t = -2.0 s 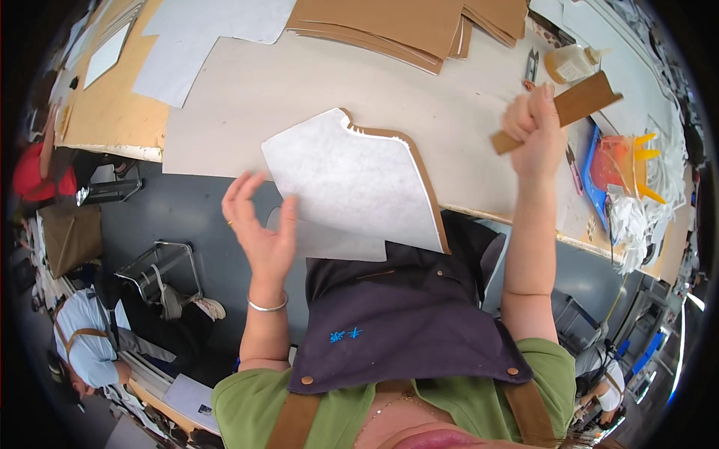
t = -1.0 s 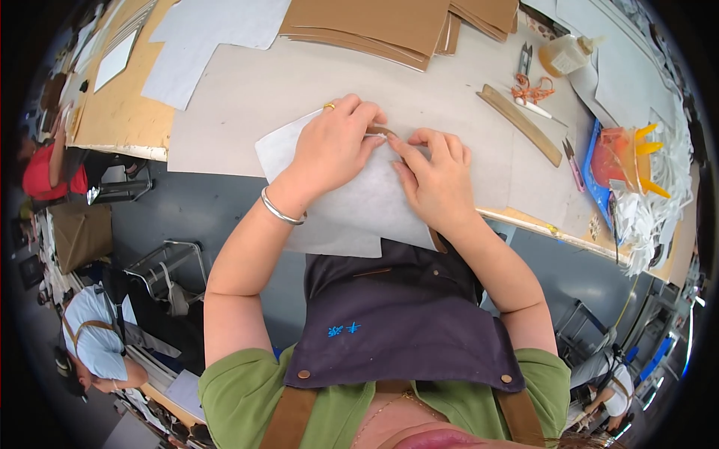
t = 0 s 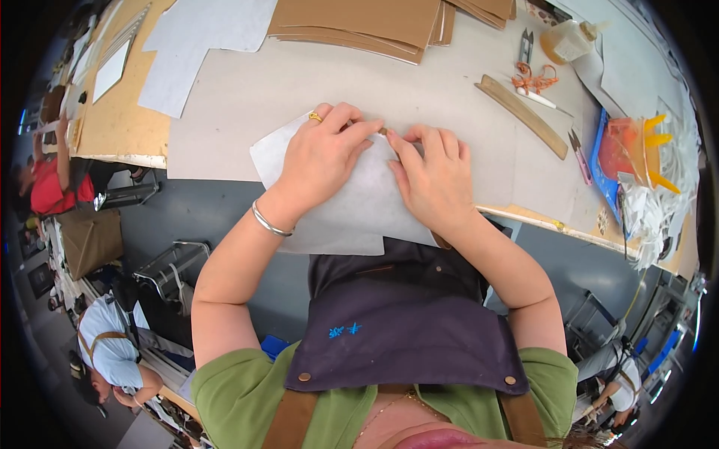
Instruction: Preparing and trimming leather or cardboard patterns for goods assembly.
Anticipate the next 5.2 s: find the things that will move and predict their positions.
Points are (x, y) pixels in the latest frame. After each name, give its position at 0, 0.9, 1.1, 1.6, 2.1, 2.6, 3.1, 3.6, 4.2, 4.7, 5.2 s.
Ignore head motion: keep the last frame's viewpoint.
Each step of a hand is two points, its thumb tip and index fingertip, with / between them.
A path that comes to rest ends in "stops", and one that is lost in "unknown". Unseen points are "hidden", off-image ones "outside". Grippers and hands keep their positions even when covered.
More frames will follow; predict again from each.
brown leather panel with white backing: (359, 200) (345, 179) (283, 196) (175, 178) (287, 136) (281, 168) (286, 179) (283, 173) outside outside outside
brown leather panel with white backing: (197, 34) (197, 34) (197, 34) (197, 34) (197, 34) (197, 34) (197, 34) (197, 34) (197, 34) (196, 38) (276, 129)
left hand: (360, 144)/(377, 126) (311, 210)/(304, 193) (177, 197)/(173, 209) (291, 178)/(292, 162) (274, 203)/(224, 193) (233, 209)/(214, 199) (238, 226)/(230, 216) (227, 234)/(212, 216) outside (258, 37)/(254, 34) (359, 227)/(354, 167)
right hand: (395, 167)/(394, 137) (402, 148)/(382, 117) (420, 132)/(415, 103) (382, 115)/(356, 112) (395, 95)/(403, 78) (447, 107)/(437, 87) (430, 138)/(419, 122) (436, 143)/(425, 126) outside (367, 107)/(357, 98) (446, 104)/(420, 99)

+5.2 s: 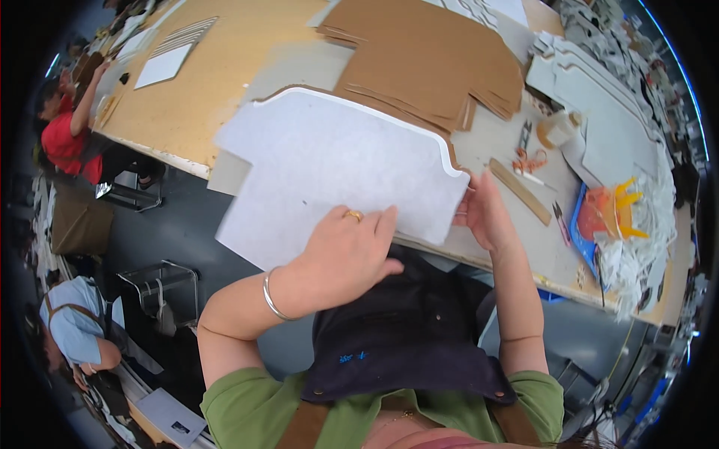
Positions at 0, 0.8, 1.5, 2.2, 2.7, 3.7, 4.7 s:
brown leather panel with white backing: (331, 174) (378, 215) (376, 211) (377, 211) (376, 209) (367, 228) (368, 229)
flat wooden folding stick: (520, 190) (520, 190) (520, 190) (520, 190) (520, 190) (509, 246) (511, 211)
left hand: (386, 270)/(391, 219) (447, 193)/(460, 190) (443, 196)/(454, 202) (441, 180)/(456, 184) (436, 194)/(457, 193) (433, 250)/(452, 232) (431, 251)/(445, 234)
right hand: (466, 180)/(444, 175) (462, 210)/(468, 202) (468, 213)/(471, 208) (470, 214)/(463, 197) (472, 225)/(461, 214) (487, 257)/(479, 229) (483, 234)/(470, 220)

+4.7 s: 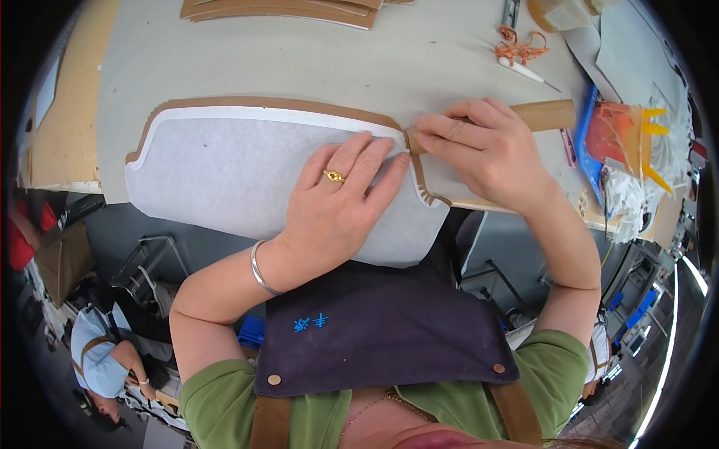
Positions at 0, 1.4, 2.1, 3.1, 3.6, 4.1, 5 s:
flat wooden folding stick: (494, 123) (447, 50) (504, 81) (504, 81) (504, 81) (504, 81) (501, 70)
left hand: (374, 188)/(391, 159) (371, 189)/(398, 162) (374, 185)/(396, 152) (387, 183)/(399, 151) (389, 184)/(401, 151) stops
right hand: (450, 154)/(429, 134) (411, 133)/(391, 116) (421, 155)/(425, 132) (420, 145)/(420, 122) (424, 138)/(431, 110) (420, 131)/(408, 108) (497, 119)/(493, 90)

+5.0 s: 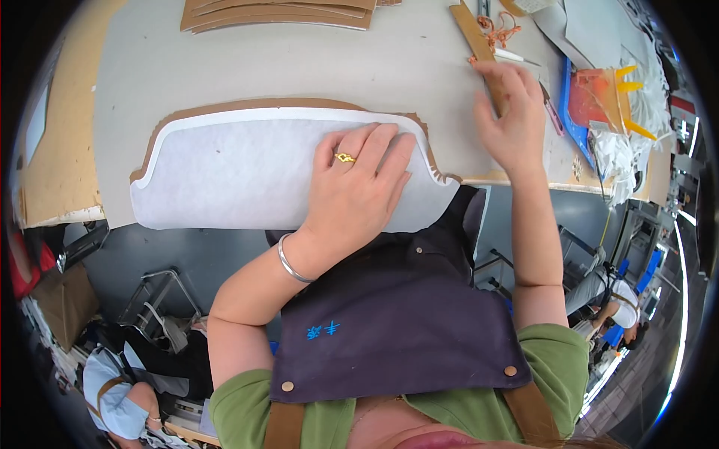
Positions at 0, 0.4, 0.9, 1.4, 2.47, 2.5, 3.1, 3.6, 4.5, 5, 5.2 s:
flat wooden folding stick: (483, 56) (506, 60) (492, 147) (493, 126) (453, 52) (453, 52) (415, 49) (441, 54) (457, 62) (416, 47) (396, 39)
right hand: (487, 101)/(479, 75) (505, 82)/(498, 38) (470, 164)/(450, 137) (462, 153)/(442, 132) (433, 122)/(422, 113) (432, 121)/(422, 113) (409, 118)/(398, 108) (414, 88)/(393, 83) (441, 128)/(424, 120) (401, 118)/(382, 109) (382, 109)/(362, 102)

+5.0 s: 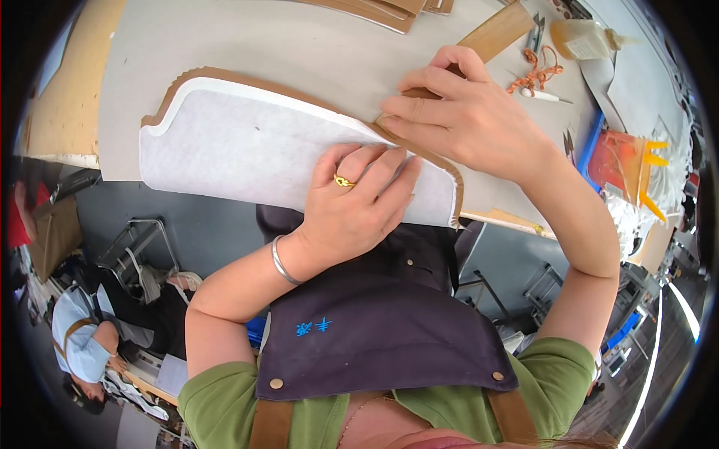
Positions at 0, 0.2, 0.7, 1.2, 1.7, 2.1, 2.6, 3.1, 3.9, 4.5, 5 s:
brown leather panel with white backing: (298, 152) (295, 150) (286, 146) (283, 145) (276, 158) (304, 185) (305, 184) (305, 185) (303, 190) stops
flat wooden folding stick: (455, 65) (438, 51) (389, 28) (341, 8) (340, 12) (457, 109) (449, 88) (419, 46) (351, 42) (340, 41) (355, 69)
left hand: (400, 192)/(414, 163) (403, 192)/(417, 163) (407, 190)/(421, 162) (412, 192)/(424, 166) (237, 121)/(234, 99) (347, 181)/(354, 154) (353, 193)/(356, 152) (346, 196)/(355, 156) (349, 198)/(355, 157) (352, 197)/(361, 158) (344, 194)/(355, 164)
right hand: (419, 133)/(401, 120) (401, 120)/(382, 108) (346, 99)/(331, 92) (298, 73)/(276, 70) (290, 71)/(274, 67) (412, 148)/(387, 130) (404, 135)/(381, 120) (387, 122)/(362, 112) (361, 120)/(360, 115) (335, 132)/(321, 129) (318, 144)/(299, 132)

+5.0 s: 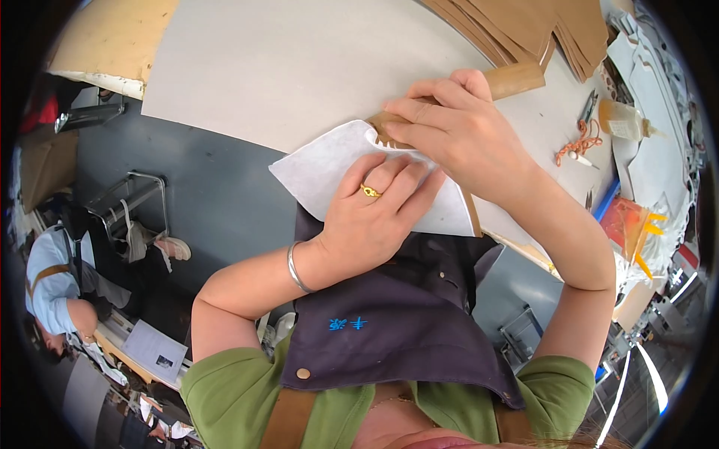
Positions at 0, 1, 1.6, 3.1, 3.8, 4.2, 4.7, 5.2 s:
brown leather panel with white backing: (371, 189) (366, 186) (403, 191) (438, 100) (444, 130) (442, 121) (431, 126) (432, 125)
flat wooden folding stick: (461, 95) (481, 65) (481, 65) hidden hidden hidden hidden hidden
metal thread snips with orange cord: (588, 108) (588, 108) (588, 108) (582, 93) (636, 132) (397, 148) (368, 168) (367, 175)
left hand: (411, 202)/(434, 177) (342, 125)/(364, 125) (383, 144)/(426, 136) (302, 159)/(304, 165) (328, 176)/(335, 177) (334, 183)/(338, 175) (335, 198)/(339, 185) (335, 205)/(338, 193)
right hand: (412, 150)/(398, 133) (413, 165)/(399, 146) (439, 178)/(450, 153) (580, 100)/(591, 101) (670, 111)/(637, 77) (382, 177)/(391, 156) (356, 195)/(359, 171) (354, 199)/(357, 178)

